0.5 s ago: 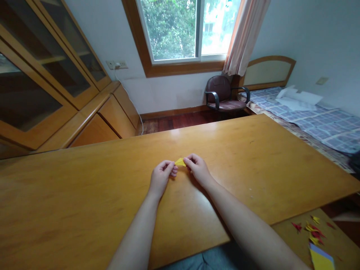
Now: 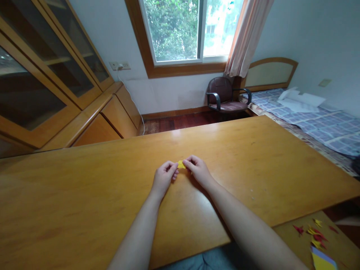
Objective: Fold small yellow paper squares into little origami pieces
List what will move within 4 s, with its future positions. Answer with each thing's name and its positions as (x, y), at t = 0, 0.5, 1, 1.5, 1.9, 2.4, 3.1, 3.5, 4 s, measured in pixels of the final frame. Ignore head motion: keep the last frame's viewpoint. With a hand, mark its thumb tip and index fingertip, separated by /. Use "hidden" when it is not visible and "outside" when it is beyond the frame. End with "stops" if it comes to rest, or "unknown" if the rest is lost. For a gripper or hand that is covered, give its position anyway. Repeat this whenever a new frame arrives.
left hand: (179, 164)/(177, 170) (178, 164)/(178, 168) (177, 163)/(178, 168) (172, 160)/(174, 166) (177, 164)/(176, 168) (176, 163)/(174, 160) (179, 164)/(174, 164) (179, 165)/(177, 165) (179, 165)/(177, 165)

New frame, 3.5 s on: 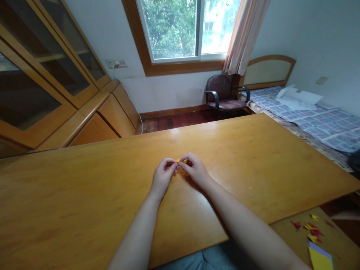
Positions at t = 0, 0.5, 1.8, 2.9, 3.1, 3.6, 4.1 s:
left hand: (178, 164)/(175, 164) (178, 163)/(176, 164) (177, 165)/(176, 166) (171, 160)/(169, 161) (173, 162)/(172, 162) stops
right hand: (179, 163)/(180, 164) (181, 163)/(180, 165) (180, 165)/(179, 165) (185, 159)/(186, 161) (184, 160)/(185, 161) stops

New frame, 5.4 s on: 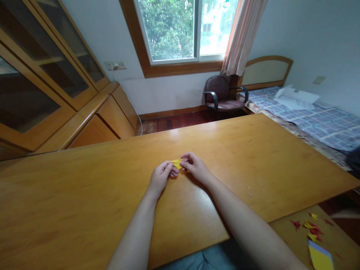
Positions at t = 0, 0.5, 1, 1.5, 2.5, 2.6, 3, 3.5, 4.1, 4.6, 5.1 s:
left hand: (173, 164)/(176, 170) (176, 165)/(175, 170) (172, 162)/(173, 169) (172, 162)/(174, 168) (176, 166)/(177, 166) (177, 166)/(178, 167) (175, 166)/(177, 167) (173, 164)/(174, 164) (176, 167)/(178, 167) (173, 165)/(174, 165) (168, 160)/(169, 159)
right hand: (181, 164)/(181, 159) (179, 167)/(179, 162) (178, 168)/(178, 164) (178, 168)/(177, 166) (179, 165)/(179, 166) (179, 166)/(179, 167) (182, 166)/(182, 168) (185, 163)/(184, 163) (181, 166)/(181, 168) (183, 162)/(183, 165) (184, 160)/(184, 162)

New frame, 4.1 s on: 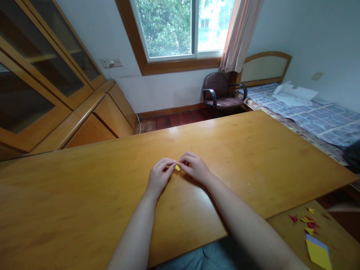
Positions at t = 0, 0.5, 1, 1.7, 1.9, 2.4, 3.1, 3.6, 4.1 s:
folded yellow origami paper: (177, 167) (178, 163) (179, 160) (175, 162) stops
left hand: (175, 165)/(177, 165) (172, 163)/(173, 163) (167, 159)/(167, 157) (172, 162)/(170, 160) (173, 162)/(171, 160) (174, 164)/(175, 165) (173, 162)/(175, 165) (171, 162)/(172, 164) (174, 164)/(174, 163)
right hand: (180, 164)/(180, 166) (182, 160)/(182, 163) (182, 158)/(183, 160) (178, 163)/(178, 159) stops

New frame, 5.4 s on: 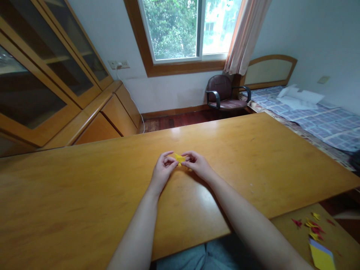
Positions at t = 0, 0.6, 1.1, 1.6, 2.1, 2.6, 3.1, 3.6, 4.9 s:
folded yellow origami paper: (179, 158) (179, 158) (180, 159) (182, 159) (181, 160) (182, 160) (181, 159) (184, 171) (184, 177)
left hand: (178, 163)/(173, 153) (179, 163)/(173, 154) (179, 162)/(175, 155) (181, 164)/(179, 161) (181, 164)/(181, 166) (181, 164)/(181, 166) (181, 162)/(181, 164) (183, 175)/(183, 177) (184, 182)/(183, 184)
right hand: (181, 164)/(182, 157) (181, 164)/(183, 156) (181, 164)/(182, 161) (182, 162)/(184, 163) (183, 163)/(183, 164) (183, 163)/(184, 164) (183, 160)/(184, 163) (186, 173)/(186, 176) (187, 179)/(187, 181)

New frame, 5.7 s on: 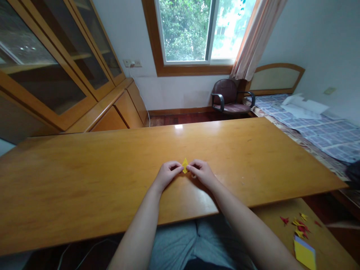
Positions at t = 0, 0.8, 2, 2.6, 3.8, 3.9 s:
left hand: (184, 168)/(183, 171) (183, 167)/(181, 170) (179, 162)/(176, 161) (178, 161)/(177, 156) (186, 169)/(184, 164) (186, 169)/(185, 166)

